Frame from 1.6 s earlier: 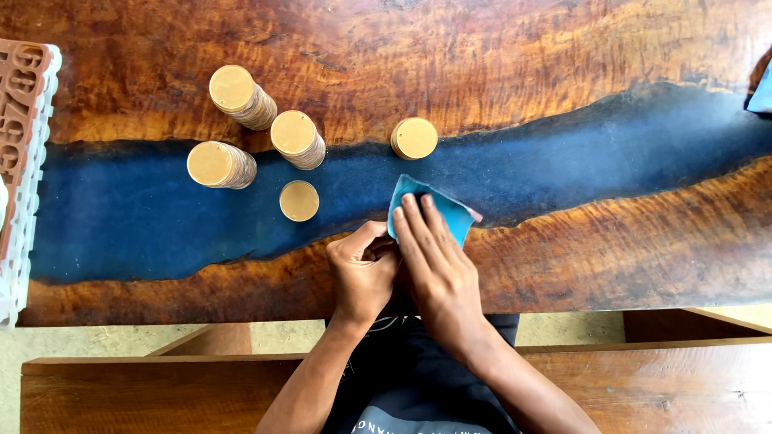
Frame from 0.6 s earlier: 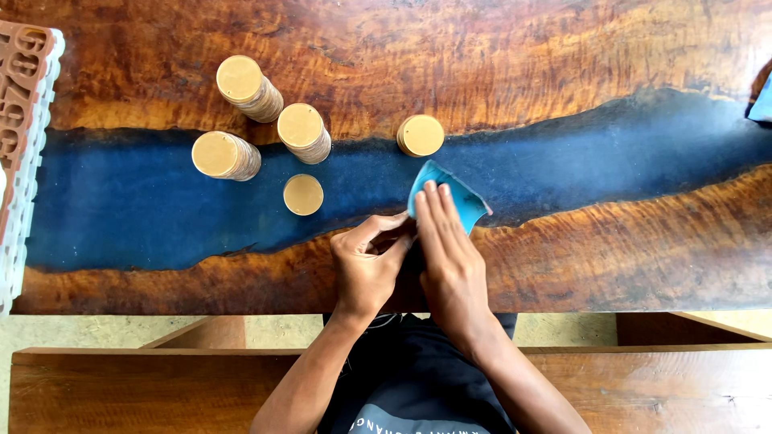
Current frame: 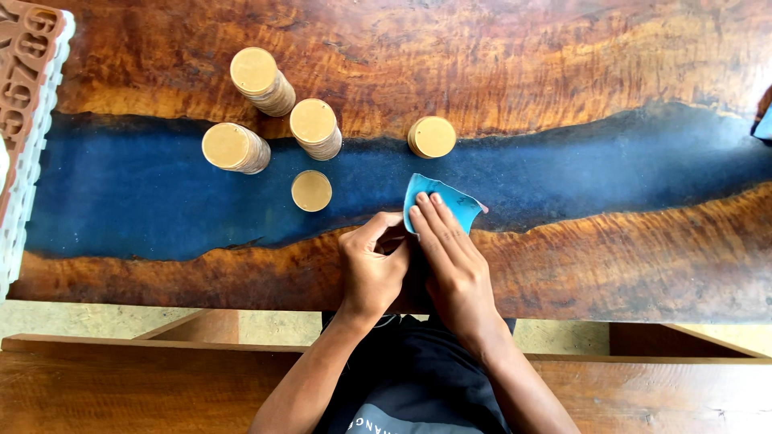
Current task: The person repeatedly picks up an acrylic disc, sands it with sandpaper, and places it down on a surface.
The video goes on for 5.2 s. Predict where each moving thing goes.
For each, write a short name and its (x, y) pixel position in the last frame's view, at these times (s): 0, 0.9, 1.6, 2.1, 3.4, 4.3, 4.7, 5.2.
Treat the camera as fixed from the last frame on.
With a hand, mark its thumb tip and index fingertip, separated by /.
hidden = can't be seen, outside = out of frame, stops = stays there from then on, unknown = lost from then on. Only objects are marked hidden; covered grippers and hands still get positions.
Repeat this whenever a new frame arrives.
blue sandpaper piece: (444, 204) (434, 211) (436, 205) (442, 194) (443, 205) (454, 204) (468, 204) (436, 212)
tan acrylic disc: (393, 235) hidden hidden (406, 222) hidden hidden (410, 233) (400, 245)
left hand: (415, 221)/(421, 225) (410, 225)/(416, 215) (410, 227)/(404, 233) (417, 223)/(405, 226) (411, 231)/(416, 227) (404, 221)/(416, 211) (419, 226)/(419, 228) (413, 232)/(414, 238)
right hand: (435, 238)/(408, 211) (433, 246)/(407, 227) (426, 236)/(408, 213) (443, 226)/(419, 209) (426, 240)/(420, 207) (445, 235)/(431, 202) (458, 235)/(453, 199) (419, 248)/(403, 221)

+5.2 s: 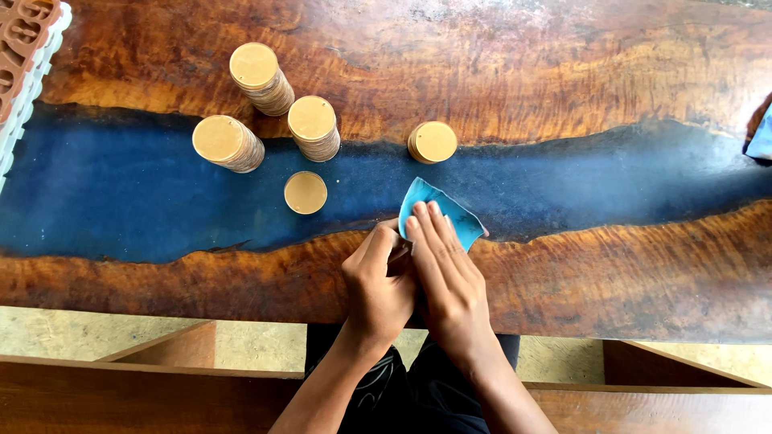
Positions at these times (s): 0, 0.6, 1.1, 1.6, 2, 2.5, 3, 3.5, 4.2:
blue sandpaper piece: (439, 213) (458, 207) (442, 212) (451, 208) (457, 208) (451, 211) (438, 210) (450, 211) (426, 214)
tan acrylic disc: (399, 250) (408, 233) (395, 243) (408, 233) (407, 234) (406, 227) (397, 241) (407, 234) hidden
left hand: (414, 236)/(415, 242) (412, 227)/(404, 239) (410, 231)/(411, 238) (413, 229)/(411, 246) (412, 230)/(402, 229) (402, 225)/(402, 231) (402, 224)/(396, 250) (408, 230)/(399, 257) (379, 231)/(376, 194)
right hand: (419, 252)/(404, 221) (446, 238)/(435, 205) (423, 252)/(411, 216) (427, 240)/(423, 211) (445, 241)/(433, 207) (433, 243)/(422, 211) (418, 250)/(414, 216) (427, 244)/(422, 213) (420, 251)/(387, 217)

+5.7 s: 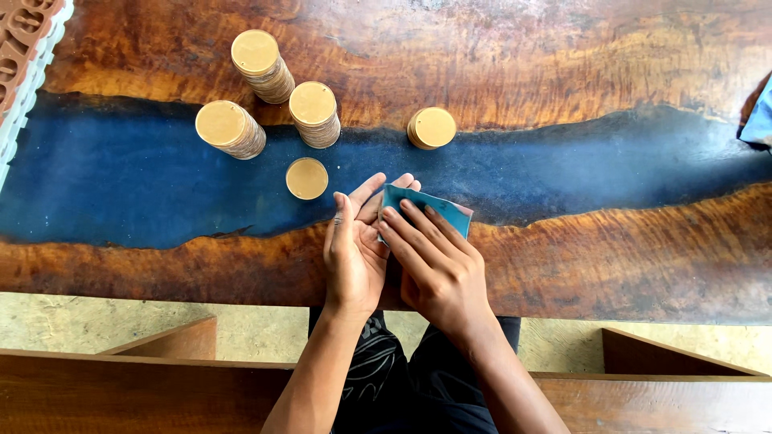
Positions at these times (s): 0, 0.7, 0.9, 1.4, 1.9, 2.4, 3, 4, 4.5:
blue sandpaper piece: (427, 215) (459, 206) (455, 190) (470, 182) (472, 181) (481, 182) (477, 182) stops
left hand: (334, 194)/(382, 171) (395, 210)/(388, 173) (420, 226)/(393, 173) (427, 222)/(411, 196) (400, 214)/(394, 185) (409, 215)/(395, 199) (396, 215)/(393, 198) stops
right hand: (412, 245)/(379, 230) (437, 232)/(421, 206) (455, 221)/(439, 197) (469, 219)/(452, 197) (474, 219)/(457, 196) (482, 222)/(469, 199) stops

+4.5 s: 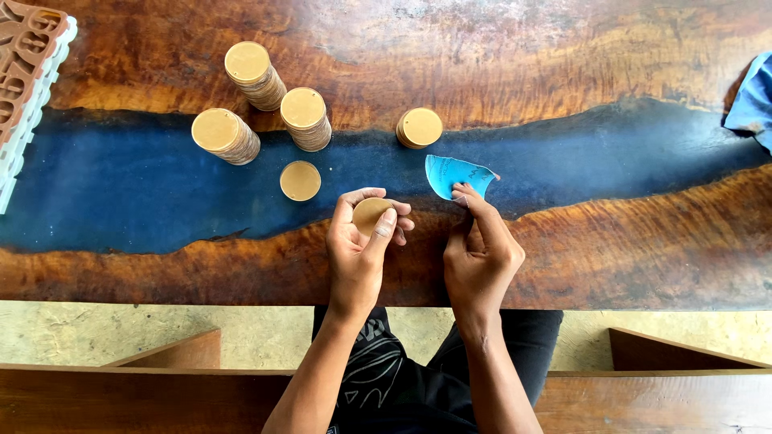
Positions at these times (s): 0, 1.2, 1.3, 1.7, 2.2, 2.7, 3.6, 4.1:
blue sandpaper piece: (458, 178) (461, 178) (461, 177) (460, 180) (461, 181) (491, 176) (480, 179) (480, 179)
tan acrylic disc: (373, 216) (298, 186) stops
left hand: (392, 211)/(384, 195) (296, 176)/(287, 161) (295, 175)/(284, 157) (327, 178)/(311, 156) (324, 179)/(320, 167) (417, 163)/(417, 143) (442, 136)/(437, 104) (447, 140)/(434, 99)
right hand: (466, 212)/(454, 195) (472, 213)/(458, 195) (471, 213)/(458, 196) (472, 212)/(458, 198) (472, 213)/(461, 198) (493, 213)/(485, 193) (486, 215)/(476, 201) (487, 212)/(475, 196)

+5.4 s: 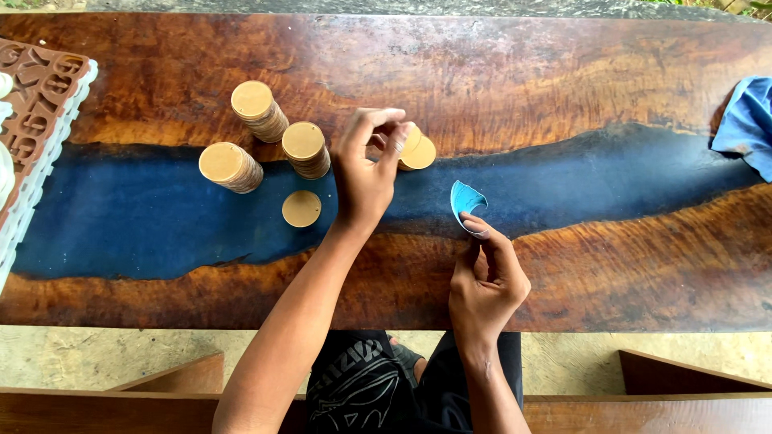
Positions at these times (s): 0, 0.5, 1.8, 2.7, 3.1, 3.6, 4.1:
blue sandpaper piece: (467, 205) (478, 224) (431, 238) (445, 226) stops
tan acrylic disc: (402, 137) (412, 227) (400, 241) (408, 240) (396, 245) stops
left hand: (409, 122)/(401, 115) (397, 209)/(407, 213) (405, 248)/(390, 244) (400, 245)/(398, 226) stops
right hand: (476, 233)/(464, 224) (479, 249)/(484, 232) (436, 260)/(424, 230) (441, 257)/(429, 223) (431, 270)/(409, 229) (433, 267)/(415, 222) (432, 269)/(414, 222)

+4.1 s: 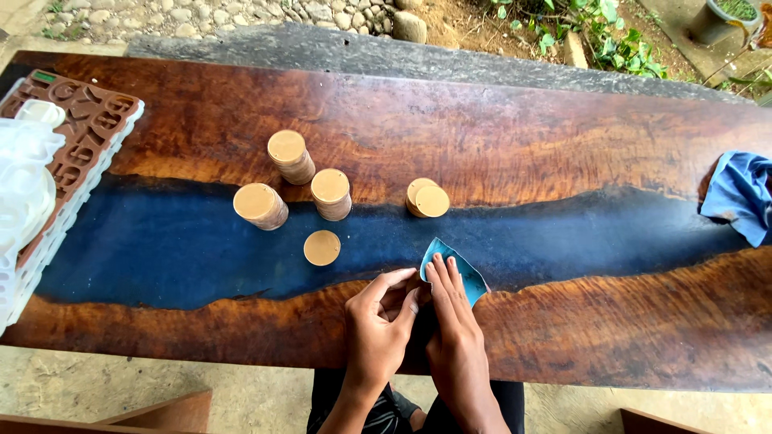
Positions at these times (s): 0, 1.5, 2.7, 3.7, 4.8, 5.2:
blue sandpaper piece: (454, 271) (445, 273) (464, 270) (442, 280) (469, 275) (456, 273)
left hand: (419, 291)/(418, 271) (422, 288)/(407, 259) (418, 294)/(415, 265) (417, 296)/(408, 308) (423, 289)/(412, 297) (421, 289)/(408, 299)
right hand: (443, 314)/(429, 268) (434, 313)/(416, 273) (456, 315)/(439, 264) (429, 318)/(412, 284) (460, 312)/(448, 268) (448, 317)/(432, 269)

